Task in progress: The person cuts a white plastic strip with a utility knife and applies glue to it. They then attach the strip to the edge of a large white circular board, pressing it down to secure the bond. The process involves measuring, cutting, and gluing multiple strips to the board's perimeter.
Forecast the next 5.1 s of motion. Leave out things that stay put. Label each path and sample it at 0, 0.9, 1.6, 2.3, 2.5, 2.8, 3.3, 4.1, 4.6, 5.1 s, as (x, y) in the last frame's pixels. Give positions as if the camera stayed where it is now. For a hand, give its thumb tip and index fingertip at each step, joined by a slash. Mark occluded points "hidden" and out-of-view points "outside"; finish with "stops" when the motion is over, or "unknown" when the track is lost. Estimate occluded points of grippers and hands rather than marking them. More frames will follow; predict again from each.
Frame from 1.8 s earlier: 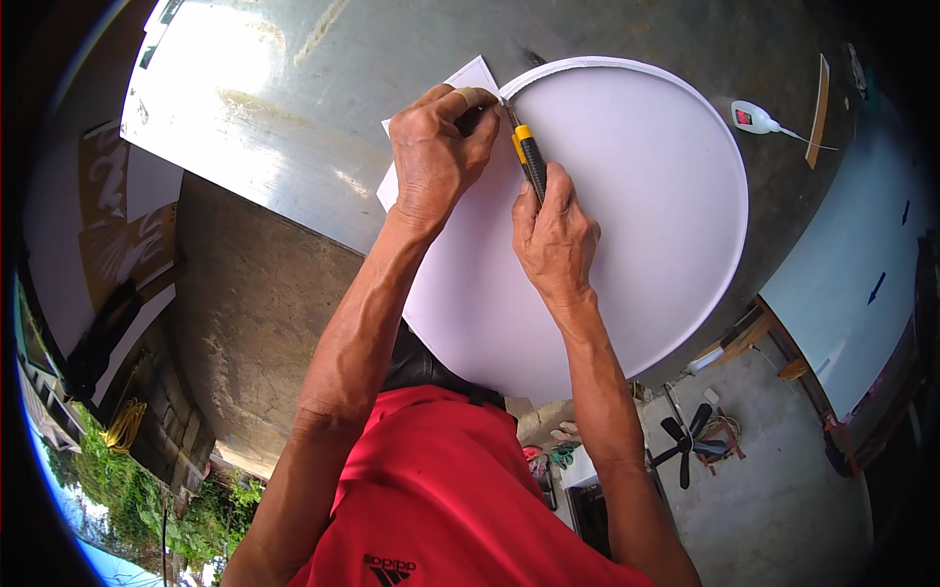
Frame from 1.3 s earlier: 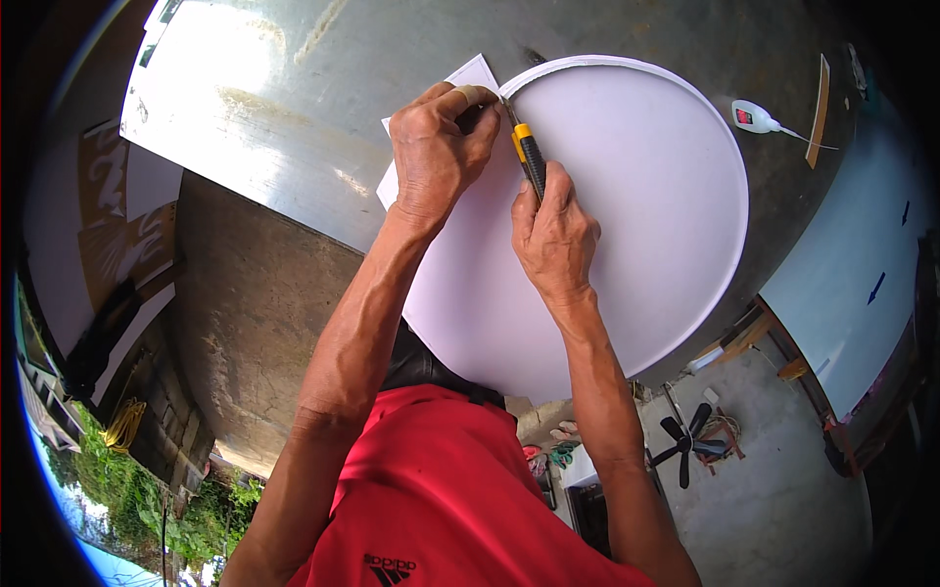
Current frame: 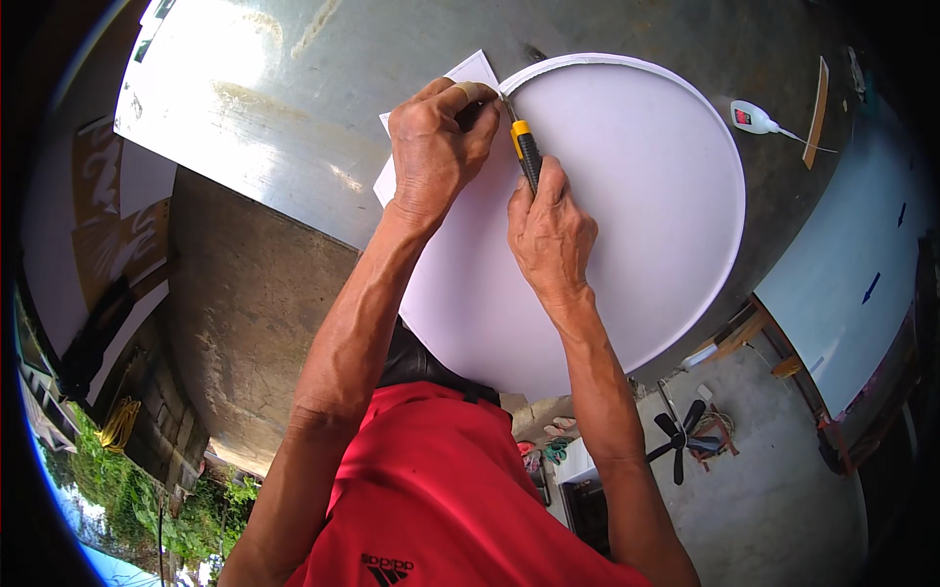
yellow and black utility knife: (526, 147) (523, 148) (540, 148) (620, 185) (623, 209) stops
long white plastic strip: hidden hidden hidden (215, 203) (196, 127) (210, 88) outside outside outside outside
left hand: (494, 106)/(491, 93) (495, 109)/(493, 96) (492, 111)/(489, 92) (358, 49)/(360, 40) (358, 14)/(360, 5) (390, 12)/(393, 5) (453, 108)/(458, 98) (460, 69)/(477, 52) (457, 67)/(478, 54) (450, 66)/(476, 53)
right hand: (521, 184)/(542, 166) (517, 184)/(538, 178) (533, 183)/(553, 168) (615, 223)/(630, 212) (544, 221)/(546, 210) (506, 174)/(511, 160) (476, 141)/(497, 122) (493, 111)/(505, 116) (492, 116)/(504, 118) (483, 117)/(497, 121)

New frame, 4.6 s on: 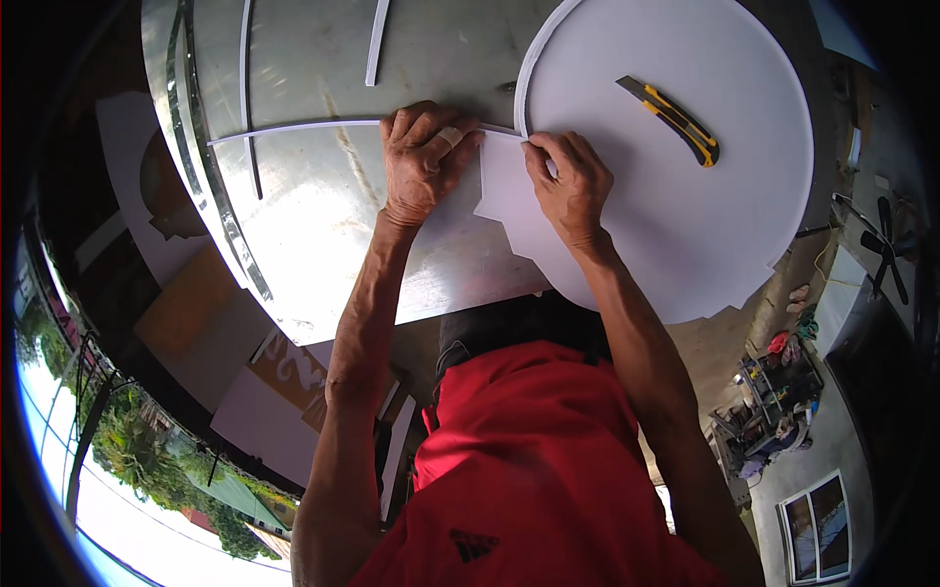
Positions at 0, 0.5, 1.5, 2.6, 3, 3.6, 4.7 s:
long white plastic strip: (364, 122) (367, 119) (339, 145) stops
left hand: (476, 138)/(476, 121) (471, 141)/(474, 122) (437, 164)/(445, 148) (527, 145)/(519, 134) (518, 147)/(513, 137) (512, 118)/(503, 113) (501, 127)/(497, 126)
right hand: (531, 143)/(538, 141) (527, 150)/(537, 146) (543, 144)/(545, 136) (538, 130)/(539, 121) (535, 129)/(540, 127) (533, 130)/(541, 128) outside

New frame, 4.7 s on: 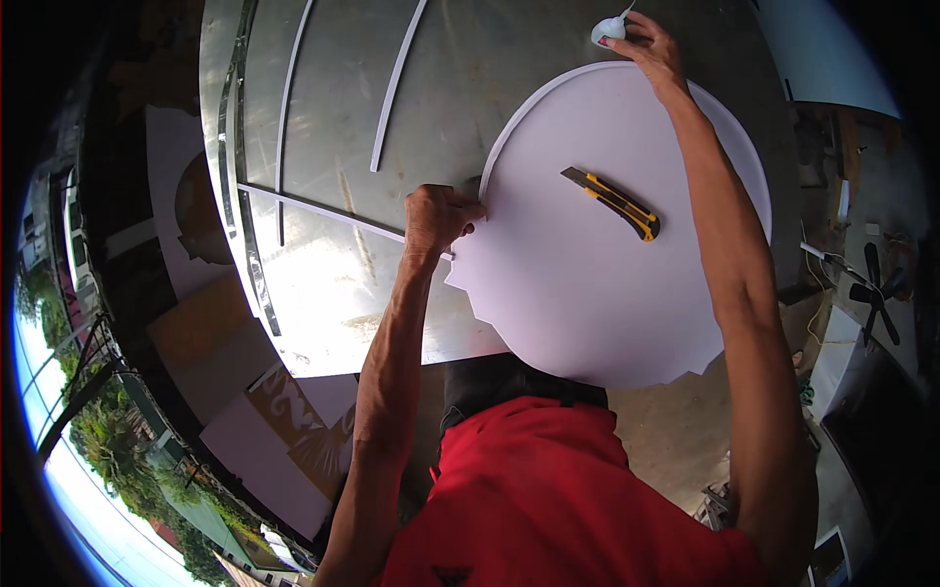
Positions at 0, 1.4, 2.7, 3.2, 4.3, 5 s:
small white glue bottle: (609, 31) (556, 276) (586, 227) stops
right hand: (610, 38)/(623, 20) (552, 278)/(572, 261) (523, 248)/(522, 233) (519, 231)/(511, 214) (511, 226)/(508, 215) (510, 225)/(508, 216)

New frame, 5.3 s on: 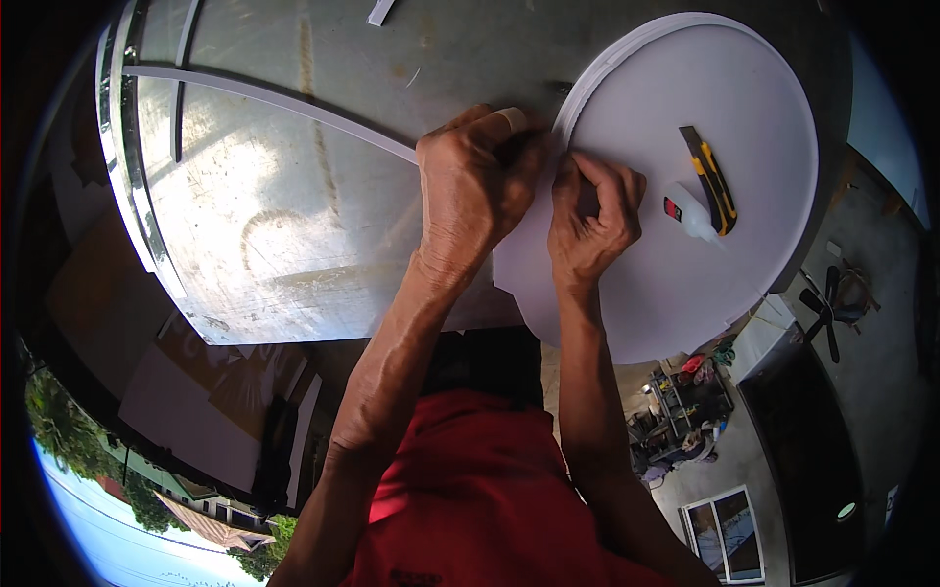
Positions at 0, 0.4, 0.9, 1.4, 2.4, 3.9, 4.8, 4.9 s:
small white glue bottle: (687, 211) (687, 211) (687, 211) (687, 211) (686, 210) (628, 267) (628, 274) (629, 277)
left hand: (541, 140)/(533, 119) (560, 136)/(552, 112) (556, 137)/(553, 113) (557, 134)/(557, 113) (550, 122)/(549, 114) (543, 126)/(533, 112) stops
right hand: (567, 162)/(573, 153) (569, 166)/(575, 154) (568, 164)/(574, 154) (566, 161)/(574, 154) (663, 215)/(696, 211) (591, 261)/(623, 242) (593, 271)/(623, 251) (593, 272)/(622, 252)

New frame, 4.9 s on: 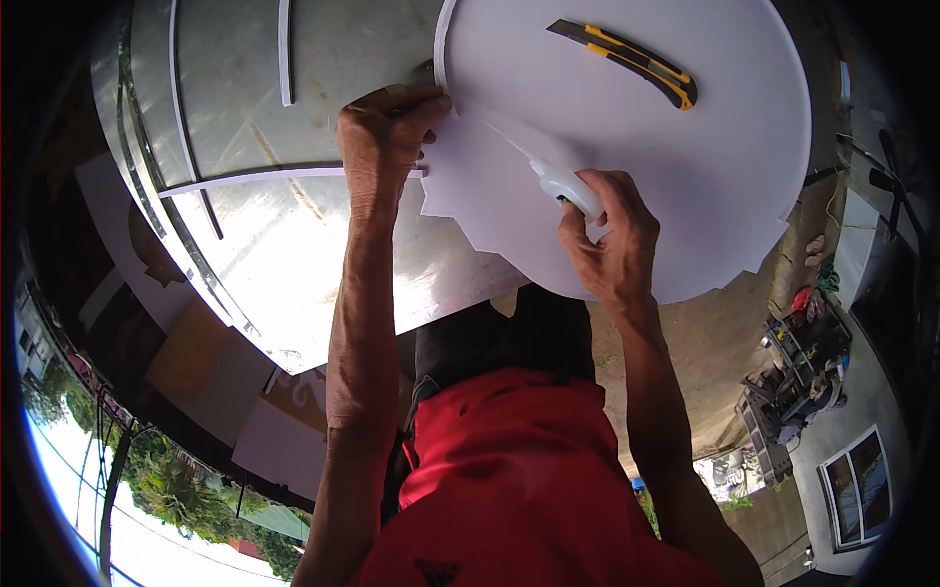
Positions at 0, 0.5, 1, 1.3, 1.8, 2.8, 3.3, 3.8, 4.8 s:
small white glue bottle: (568, 188) (578, 194) (585, 204) (595, 195) (588, 199) (574, 161) (567, 171) (576, 186) (691, 12)
right hand: (569, 206)/(581, 173) (579, 211)/(589, 179) (586, 219)/(594, 186) (593, 212)/(603, 179) (588, 215)/(597, 183) (571, 182)/(584, 150) (567, 189)/(579, 157) (579, 205)/(588, 173) (669, 15)/(681, 10)

